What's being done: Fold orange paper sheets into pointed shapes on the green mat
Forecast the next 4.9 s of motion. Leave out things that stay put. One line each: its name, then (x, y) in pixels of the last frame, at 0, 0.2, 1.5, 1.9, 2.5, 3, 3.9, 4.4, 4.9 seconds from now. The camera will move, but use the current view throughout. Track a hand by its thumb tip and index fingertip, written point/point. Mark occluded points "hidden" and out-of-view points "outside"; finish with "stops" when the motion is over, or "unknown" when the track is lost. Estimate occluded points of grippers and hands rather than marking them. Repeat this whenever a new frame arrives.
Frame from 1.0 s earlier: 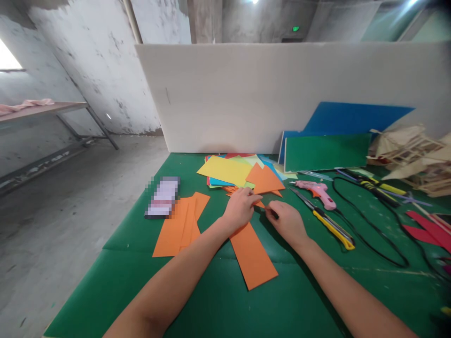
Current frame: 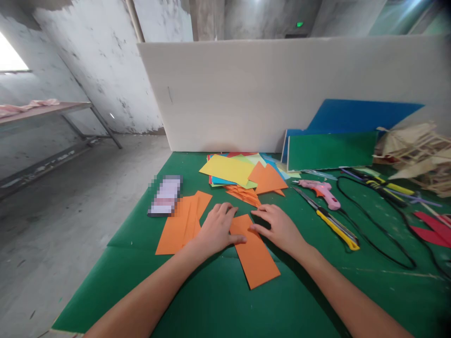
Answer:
orange paper sheet: (254, 250) (253, 250) (257, 262) (246, 247) (244, 231) (251, 242) stops
left hand: (247, 241)/(240, 211) (245, 243)/(240, 217) (247, 234)/(251, 235) (241, 222)/(241, 215) (240, 213)/(240, 224) (250, 227)/(247, 221) stops
right hand: (251, 226)/(251, 215) (247, 232)/(245, 220) (258, 219)/(255, 222) (253, 238)/(242, 236) (255, 227)/(266, 239) (255, 227)/(263, 236) (256, 223)/(256, 227) stops

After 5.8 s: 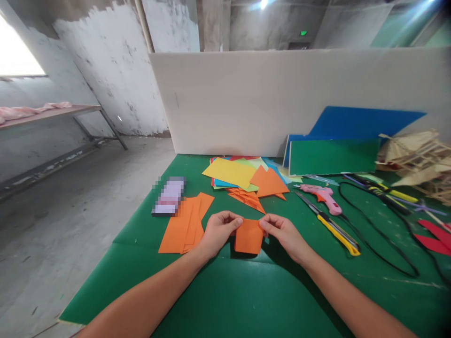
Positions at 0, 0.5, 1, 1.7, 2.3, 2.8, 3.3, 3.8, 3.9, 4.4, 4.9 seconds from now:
left hand: (247, 219)/(241, 222) (236, 223)/(236, 229) (233, 223)/(235, 229) (234, 224)/(236, 229) (233, 224)/(235, 230) (234, 223)/(236, 228) (234, 224)/(235, 230) (234, 224)/(235, 231) (234, 224)/(235, 230) (236, 222)/(238, 219) (245, 222)/(239, 218)
right hand: (260, 220)/(261, 229) (256, 226)/(255, 228) (256, 229)/(259, 233) (258, 237)/(263, 240) (257, 243)/(261, 248) (257, 254)/(261, 257) (257, 225)/(259, 229) (257, 229)/(260, 234) (260, 235)/(262, 241) (251, 246)/(249, 234) (255, 242)/(251, 231)

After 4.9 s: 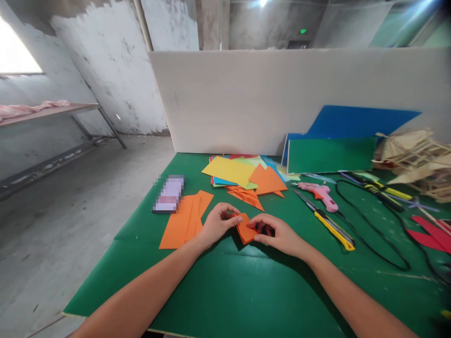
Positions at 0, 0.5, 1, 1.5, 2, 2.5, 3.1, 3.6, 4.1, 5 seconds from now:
orange paper sheet: (245, 229) (248, 232) (250, 221) (254, 242) (253, 248) (251, 245) stops
left hand: (244, 218)/(238, 214) (246, 219)/(239, 211) (239, 221)/(237, 208) (248, 234)/(258, 211) (221, 232)/(229, 247) (239, 251)/(253, 237) (251, 268)/(252, 233) (249, 270)/(244, 224) (250, 269)/(245, 220) unknown
right hand: (254, 238)/(250, 227) (253, 244)/(249, 214) (263, 213)/(263, 222) (262, 220)/(266, 230) (262, 216)/(267, 225) (261, 217)/(263, 223) (259, 223)/(253, 221) (256, 229)/(247, 230) (254, 231)/(246, 233) (254, 233)/(245, 233)

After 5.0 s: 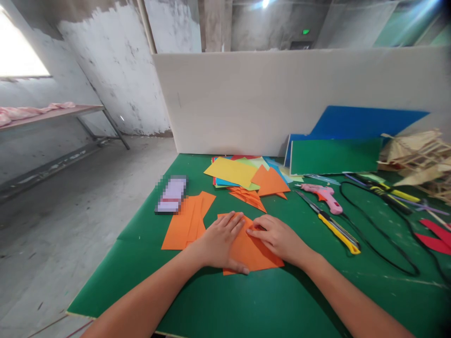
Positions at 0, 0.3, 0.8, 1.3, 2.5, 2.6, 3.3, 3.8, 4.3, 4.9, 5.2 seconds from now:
right hand: (256, 234)/(248, 235) (257, 234)/(248, 235) (259, 236)/(248, 235) (258, 236)/(247, 236) (260, 236)/(247, 236) (260, 236)/(247, 236) (261, 236)/(248, 238) (257, 228)/(243, 216) (286, 232)/(268, 235) (261, 226)/(250, 221) (252, 224)/(240, 212)

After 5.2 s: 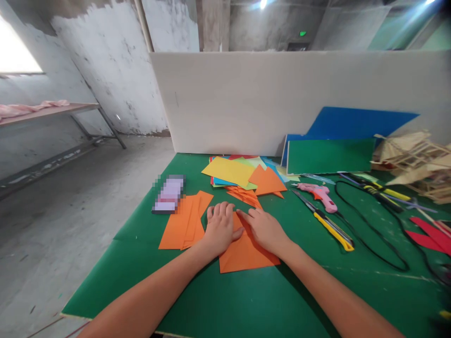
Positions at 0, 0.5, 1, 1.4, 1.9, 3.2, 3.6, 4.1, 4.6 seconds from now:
left hand: (241, 228)/(235, 209) (228, 220)/(226, 200) (241, 231)/(242, 235) (239, 233)/(243, 238) (241, 235)/(244, 237) (241, 231)/(240, 230) (238, 234)/(238, 223) (238, 232)/(239, 215) (233, 235)/(228, 232)
right hand: (249, 223)/(238, 211) (252, 224)/(242, 223) (250, 234)/(241, 225) (251, 234)/(242, 228) (250, 234)/(243, 234) (251, 239)/(243, 237) stops

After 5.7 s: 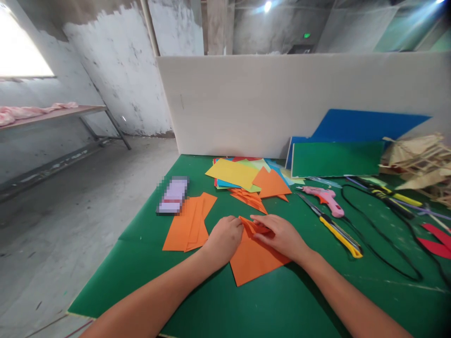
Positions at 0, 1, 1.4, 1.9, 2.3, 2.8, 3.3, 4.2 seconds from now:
left hand: (241, 232)/(241, 236) (239, 234)/(249, 226) (240, 235)/(248, 229) (237, 240)/(249, 232) (237, 241)/(249, 232) (240, 238)/(252, 227) (239, 240)/(253, 227) (239, 240)/(247, 228)
right hand: (255, 234)/(250, 218) (260, 230)/(255, 232) stops

